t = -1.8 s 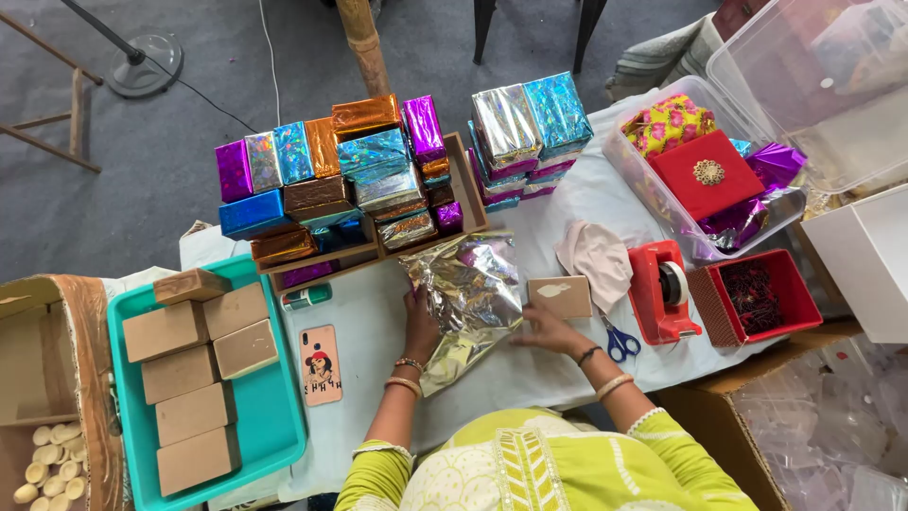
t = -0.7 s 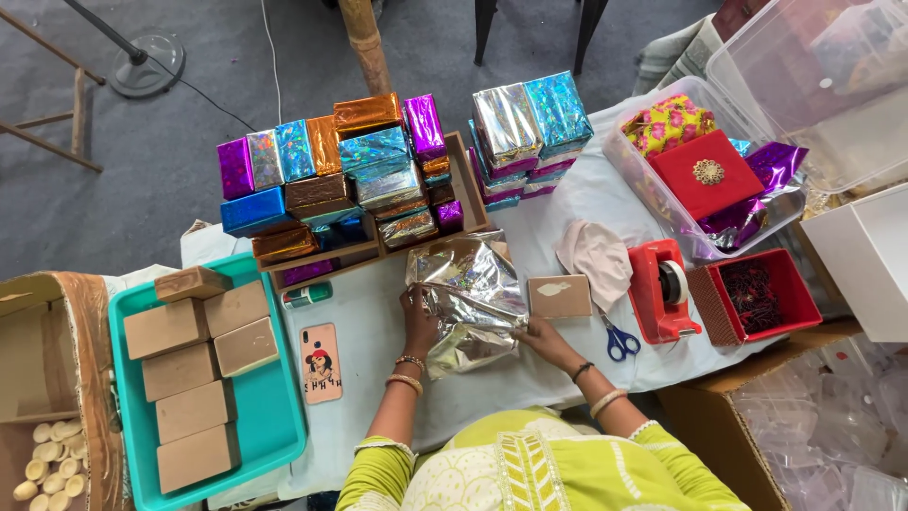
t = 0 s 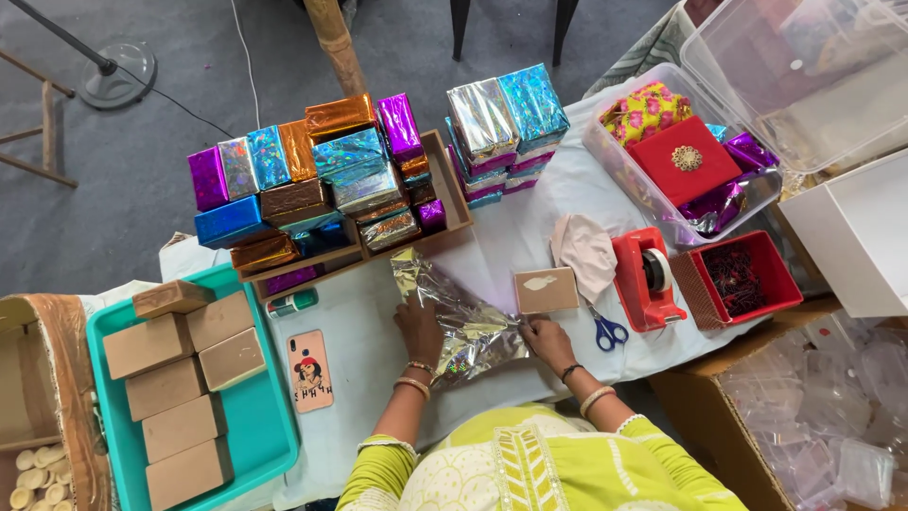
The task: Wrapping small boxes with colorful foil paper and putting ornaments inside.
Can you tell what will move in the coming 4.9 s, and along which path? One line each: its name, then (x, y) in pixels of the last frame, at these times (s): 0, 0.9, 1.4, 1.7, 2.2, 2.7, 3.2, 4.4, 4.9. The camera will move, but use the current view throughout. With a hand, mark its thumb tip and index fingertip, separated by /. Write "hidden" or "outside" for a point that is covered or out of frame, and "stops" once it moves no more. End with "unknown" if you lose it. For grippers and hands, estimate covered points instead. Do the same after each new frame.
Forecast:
purple and silver foil sheet: (463, 324) (453, 295) (445, 291) (445, 290) (450, 308) (455, 308) (453, 306) (462, 309) (457, 320)
small brown cardboard box: (546, 290) (539, 290) (539, 310) (495, 272) (454, 289) (464, 307) stops
left hand: (427, 316)/(431, 306) (482, 333)/(480, 282) (484, 331)/(480, 284) (478, 330)/(484, 294) (486, 349)/(494, 334) (472, 385)/(480, 366) (468, 387)/(481, 364) (436, 343)/(414, 317) (416, 341)/(413, 329)
right hand: (521, 325)/(528, 338) (547, 307)/(551, 261) (547, 327)/(548, 292) (503, 289)/(513, 263) (467, 299)/(460, 271) (479, 329)/(474, 286) (485, 315)/(472, 279) (522, 320)/(526, 299) (527, 329)/(529, 308)

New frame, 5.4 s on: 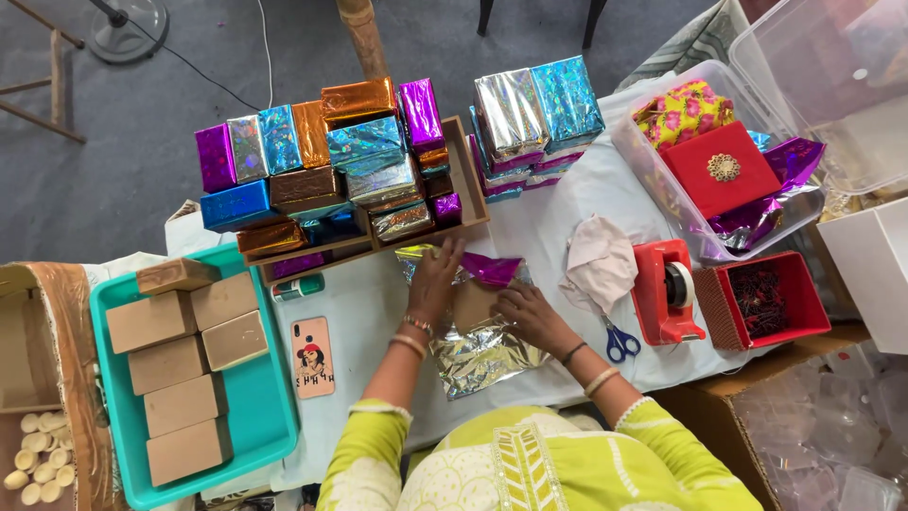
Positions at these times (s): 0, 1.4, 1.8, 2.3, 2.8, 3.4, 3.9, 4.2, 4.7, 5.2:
left hand: (443, 271)/(460, 239) (484, 317)/(488, 304) (469, 320)/(477, 296) (470, 326)/(480, 309) (470, 328)/(480, 310) (465, 331)/(474, 312) (458, 329)/(448, 319) (460, 326)/(445, 314) (454, 303)/(452, 312) (452, 309)/(453, 314)
right hand: (504, 326)/(494, 309) (514, 279)/(506, 268) (533, 283)/(522, 274) (548, 291)/(536, 289) (499, 319)/(496, 300) (501, 314)/(487, 296) (509, 317)/(488, 296) (504, 317)/(490, 298) (497, 309)/(493, 294) (500, 303)/(532, 282)

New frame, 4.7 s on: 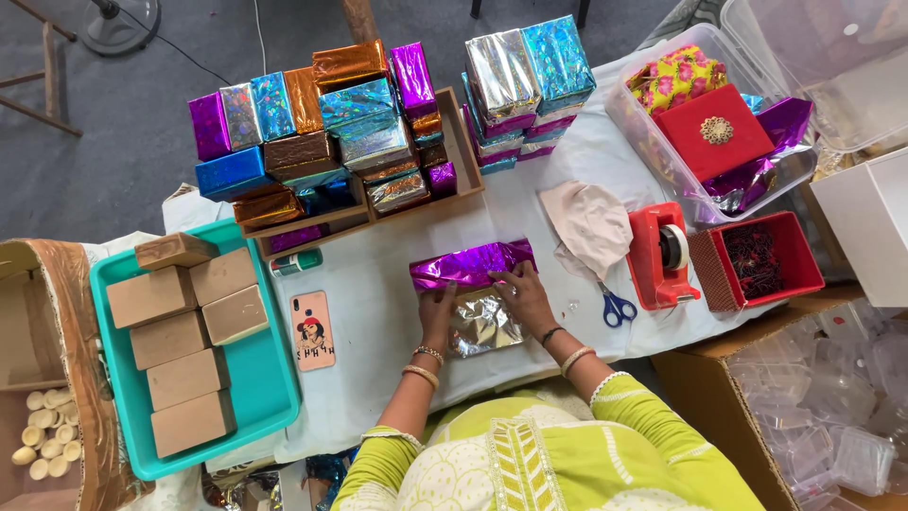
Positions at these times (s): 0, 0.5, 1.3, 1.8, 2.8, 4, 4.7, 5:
left hand: (453, 283)/(451, 293) (452, 289)/(452, 295) (449, 291)/(447, 297) (450, 292)/(449, 300) (435, 301)/(432, 298) (477, 352)/(468, 300) (479, 341)/(470, 304) (483, 320)/(476, 286)
right hand: (496, 287)/(492, 272) (499, 282)/(531, 260) (503, 280)/(507, 274) (509, 277)/(513, 277) (497, 300)/(477, 281) (511, 342)/(502, 296) (506, 296)/(502, 289) (507, 300)/(497, 289)

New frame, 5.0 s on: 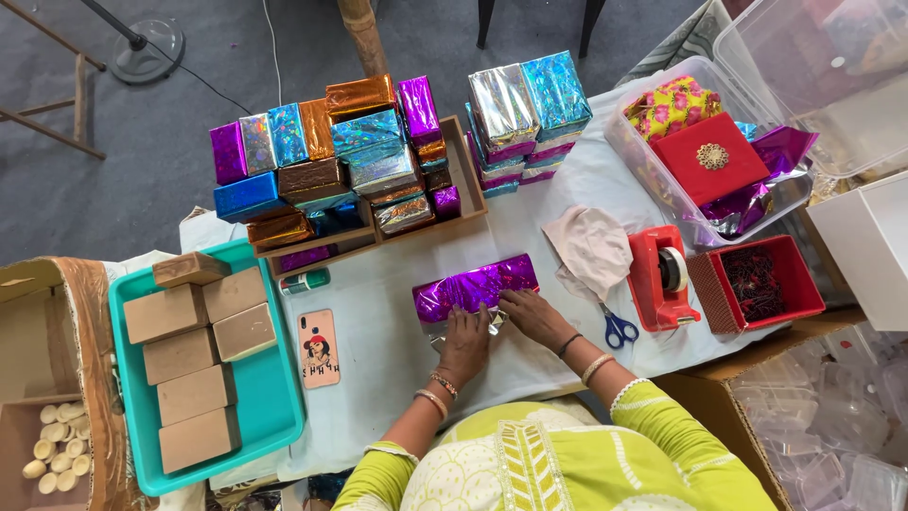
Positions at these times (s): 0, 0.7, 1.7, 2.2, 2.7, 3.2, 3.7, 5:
left hand: (486, 337)/(479, 303) (450, 312)/(454, 302) (480, 325)/(487, 307) (468, 305)/(476, 284) (467, 309)/(477, 285) (462, 311)/(477, 280) (463, 309)/(478, 277) (470, 302)/(473, 286)
right hand: (509, 317)/(500, 306) (503, 295)/(495, 284) (494, 284)/(496, 272) (508, 270)/(512, 263) (514, 266)/(518, 270) (512, 265)/(519, 266) (516, 284)/(514, 273) (493, 286)/(482, 273)

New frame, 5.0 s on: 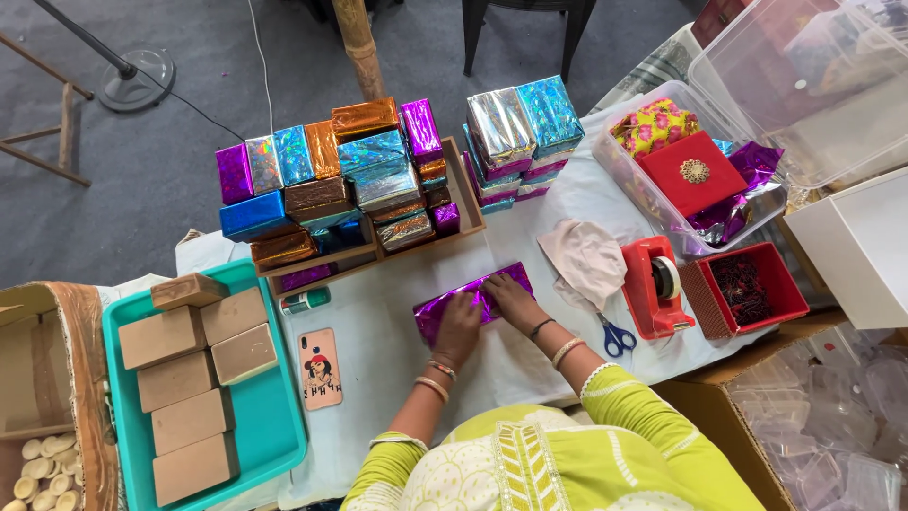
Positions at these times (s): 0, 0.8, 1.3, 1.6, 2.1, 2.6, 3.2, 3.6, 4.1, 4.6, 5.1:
piece of clear tape: hidden hidden hidden (676, 305) (679, 316) (670, 326) (590, 308) (496, 286) (479, 285) (481, 283) hidden
right hand: (494, 297)/(483, 285) (543, 288)/(545, 270) (683, 306)/(685, 304) (682, 309)/(685, 309) (683, 316)/(684, 318) (665, 331)/(668, 336) (586, 317)/(591, 315) (497, 287)/(502, 286) (479, 282)/(483, 281) (481, 282)/(483, 269) (498, 283)/(505, 271)

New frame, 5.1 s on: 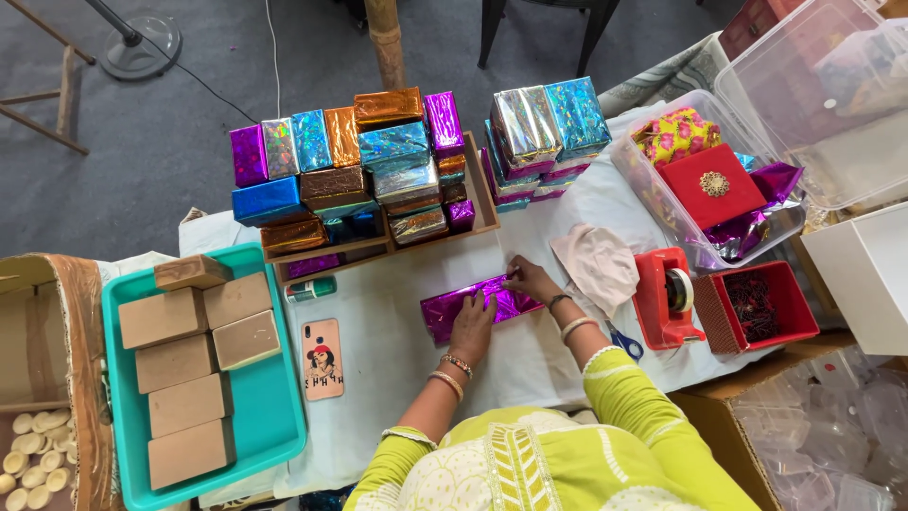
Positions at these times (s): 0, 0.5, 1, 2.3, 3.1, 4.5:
purple and silver foil sheet: (482, 304) (479, 305) (477, 302) (489, 301) (506, 290) (512, 294)
left hand: (482, 320)/(491, 296) (482, 319)/(492, 295) (479, 318)/(490, 294) (490, 308)/(477, 289) (503, 284)/(487, 260) (505, 273)/(501, 266)
right hand: (504, 284)/(512, 273) (522, 285)/(514, 275) (513, 300)/(500, 280) (510, 306)/(512, 304) (518, 292)/(521, 262) (532, 268)/(540, 255)

